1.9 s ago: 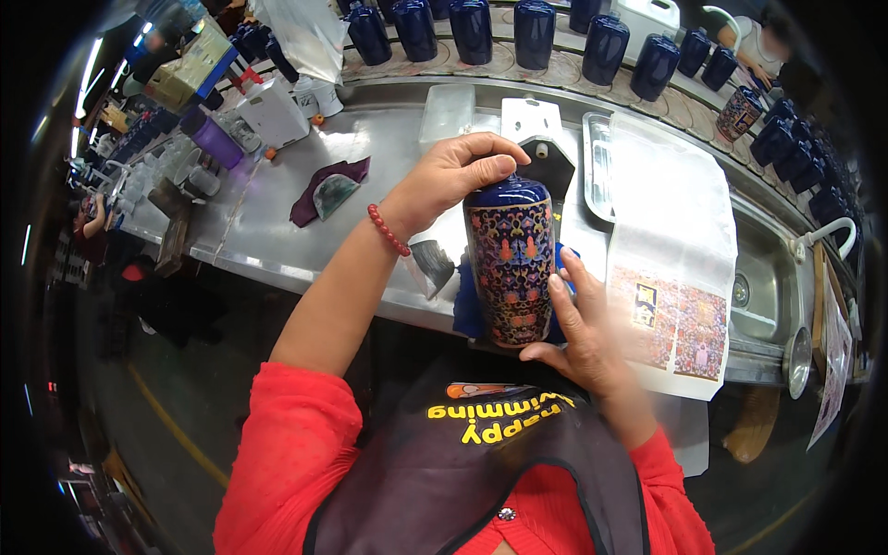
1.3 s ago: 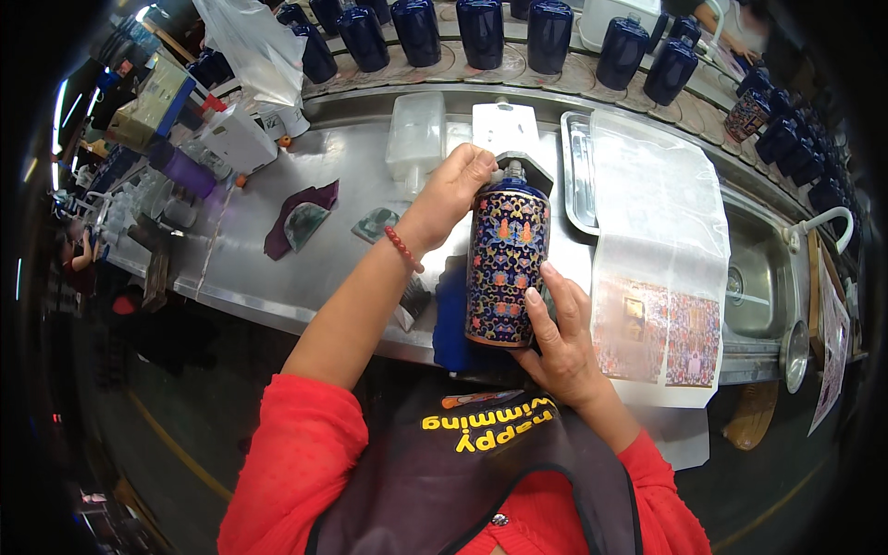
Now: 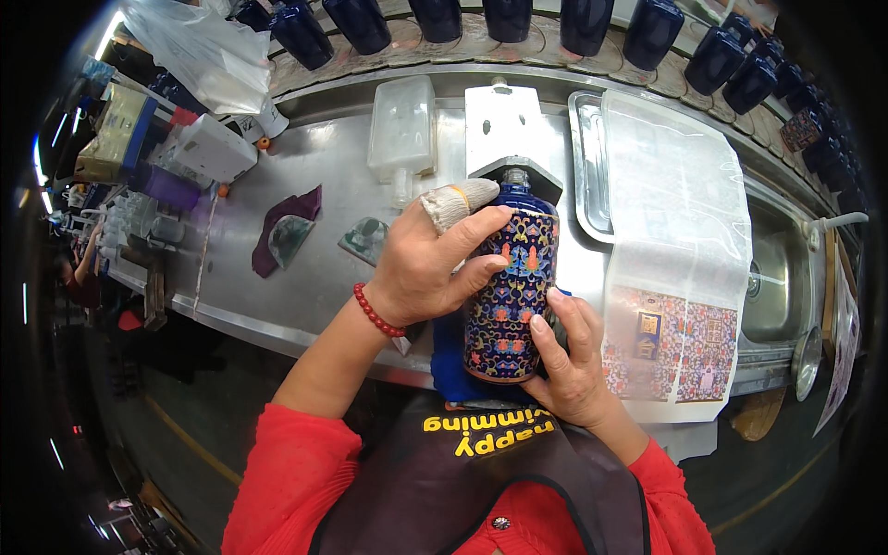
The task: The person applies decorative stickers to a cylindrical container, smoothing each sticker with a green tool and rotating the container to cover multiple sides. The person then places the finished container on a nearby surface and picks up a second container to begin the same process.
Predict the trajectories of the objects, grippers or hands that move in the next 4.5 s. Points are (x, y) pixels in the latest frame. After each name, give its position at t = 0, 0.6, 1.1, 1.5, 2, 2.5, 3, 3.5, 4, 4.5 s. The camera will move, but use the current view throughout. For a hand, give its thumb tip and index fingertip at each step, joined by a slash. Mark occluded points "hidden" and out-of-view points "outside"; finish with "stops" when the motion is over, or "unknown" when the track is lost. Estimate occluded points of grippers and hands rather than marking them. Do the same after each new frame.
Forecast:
green scraper: (556, 327) (556, 327) (556, 326) (557, 326) hidden hidden hidden hidden (621, 265) (572, 251)
left hand: (504, 264)/(506, 214) (515, 257)/(517, 209) (494, 230)/(514, 207) (492, 223)/(513, 209) (484, 230)/(489, 211) (477, 226)/(497, 211) (485, 216)/(498, 203) (485, 215)/(499, 202) (504, 209)/(495, 193) (506, 212)/(503, 195)
right hand: (515, 362)/(527, 320) (515, 362)/(526, 320) (515, 363)/(527, 318) (514, 365)/(526, 318) (529, 384)/(557, 309) (546, 357)/(579, 288) (557, 347)/(588, 281) (569, 335)/(603, 270) (623, 260)/(622, 213) (574, 224)/(564, 214)

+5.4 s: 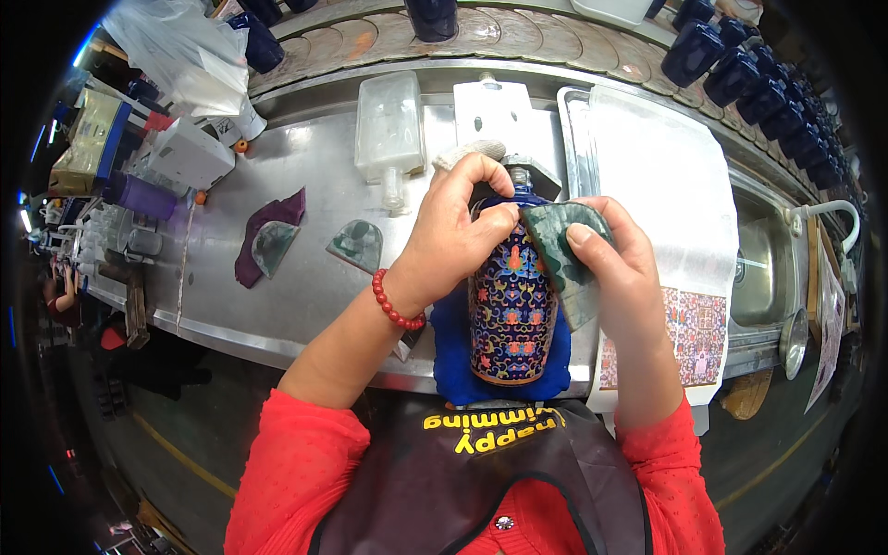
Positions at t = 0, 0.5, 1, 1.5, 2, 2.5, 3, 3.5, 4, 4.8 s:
green scraper: (566, 254) (570, 257) (567, 258) (567, 257) (568, 256) (569, 256) (568, 256) (582, 257) (585, 260) (576, 362)
left hand: (505, 213)/(504, 193) (506, 214)/(505, 194) (506, 214)/(506, 195) (504, 214)/(504, 195) (479, 222)/(511, 205) (479, 231)/(501, 218) (479, 229)/(498, 221) (492, 213)/(490, 200) (510, 210)/(498, 196) (502, 210)/(499, 192)
right hand: (571, 229)/(559, 212) (572, 231)/(563, 219) (573, 235)/(560, 216) (571, 233)/(560, 218) (568, 234)/(560, 214) (571, 233)/(562, 218) (569, 235)/(559, 217) (586, 232)/(577, 217) (589, 238)/(582, 219) (581, 379)/(570, 366)

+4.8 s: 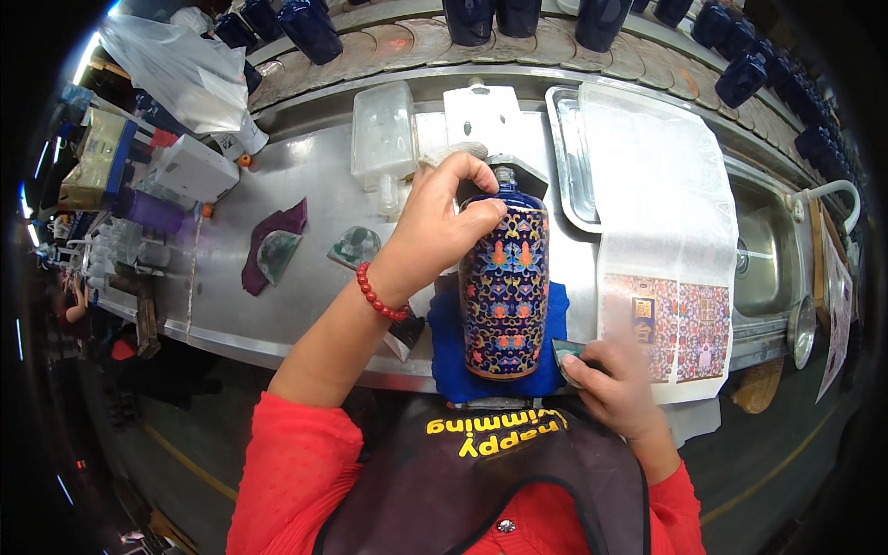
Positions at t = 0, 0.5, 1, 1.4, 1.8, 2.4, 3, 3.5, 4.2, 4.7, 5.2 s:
green scraper: (573, 358) (598, 325) (591, 315) hidden hidden hidden hidden hidden hidden hidden hidden
left hand: (490, 209)/(486, 193) (500, 204)/(501, 184) (494, 205)/(500, 183) (485, 207)/(476, 176) (500, 253)/(497, 206) (490, 191)/(483, 194) (508, 201)/(490, 193) (511, 204)/(494, 191) (495, 199)/(487, 191) (491, 202)/(495, 189) (467, 253)/(466, 195)
right hand: (580, 375)/(567, 361) (600, 336)/(605, 314) (597, 328)/(604, 304) (589, 332)/(594, 290) (529, 373)/(548, 303) (523, 367)/(549, 311) (518, 373)/(541, 316) stops

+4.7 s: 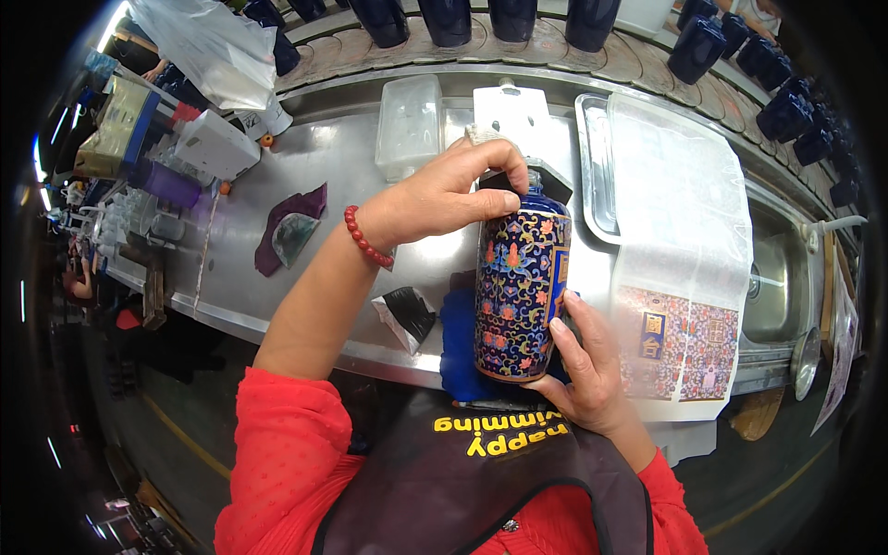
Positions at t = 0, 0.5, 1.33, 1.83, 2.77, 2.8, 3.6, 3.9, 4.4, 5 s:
green scraper: hidden hidden hidden hidden (643, 252) (640, 249) hidden hidden (595, 222) (590, 216)
left hand: (514, 203)/(519, 190) (486, 252)/(490, 194) (497, 249)/(503, 211) (501, 276)/(479, 202) (507, 235)/(531, 207) (508, 235)/(531, 207) (502, 225)/(528, 208) (511, 235)/(537, 217) (501, 231)/(535, 216) (480, 213)/(506, 197)
right hand: (527, 378)/(551, 322) (527, 376)/(552, 321) (527, 377)/(552, 321) (531, 375)/(559, 320) (643, 257)/(654, 227) (642, 250)/(652, 220) (603, 242)/(562, 201) (611, 246)/(574, 203) (594, 248)/(555, 211) (583, 242)/(548, 209)

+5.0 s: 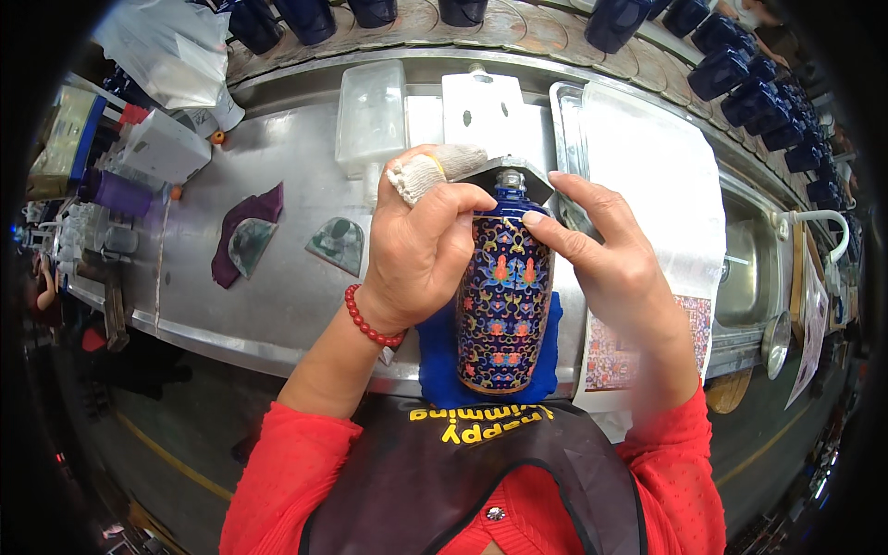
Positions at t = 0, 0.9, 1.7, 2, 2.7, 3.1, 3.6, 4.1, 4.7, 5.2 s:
left hand: (460, 219)/(489, 202) (476, 225)/(499, 210) (484, 218)/(476, 194) (498, 217)/(486, 192) (497, 217)/(487, 184) (499, 216)/(489, 182) (509, 324)/(489, 218) (527, 330)/(510, 220) (538, 310)/(529, 215) (516, 292)/(501, 191)
right hand: (567, 246)/(534, 214) (593, 248)/(568, 199) (587, 270)/(559, 222) (579, 276)/(551, 229) (576, 275)/(545, 229) (575, 274)/(544, 228) (577, 281)/(547, 227) (569, 285)/(549, 228) (542, 334)/(562, 270) (505, 378)/(540, 311)

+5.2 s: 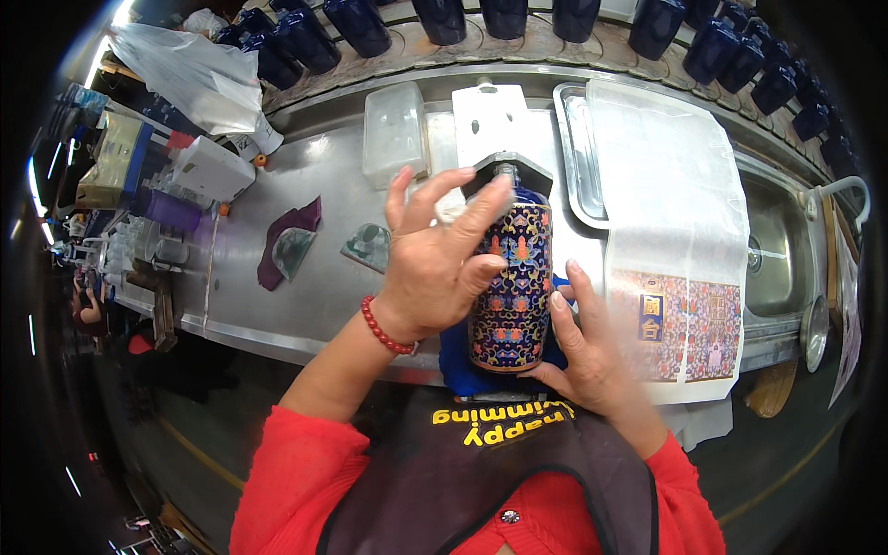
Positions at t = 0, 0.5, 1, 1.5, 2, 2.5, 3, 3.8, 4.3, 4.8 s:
blue bottle with ornate decal: (509, 277) (511, 278) (511, 278) (512, 278) (510, 277) (507, 272) (512, 287) (470, 309) (469, 311) (472, 340)
green scraper: hidden hidden hidden hidden (555, 336) (550, 333) (553, 346) (559, 368) (488, 362) (546, 306)
left hand: (507, 267)/(493, 182) (502, 266)/(491, 192) (455, 255)/(441, 198) (470, 261)/(450, 196) (492, 255)/(487, 190) (465, 155)/(505, 183) (499, 169)/(518, 183) (412, 214)/(429, 213) (414, 221)/(430, 218) (415, 268)/(424, 240)
right hand: (524, 369)/(545, 294) (530, 355)/(557, 282) (531, 355)/(558, 294) (518, 355)/(557, 293) (517, 355)/(560, 290) (517, 352)/(561, 289) (522, 370)/(578, 308) (546, 380)/(554, 362) (517, 383)/(510, 374) (520, 313)/(526, 298)

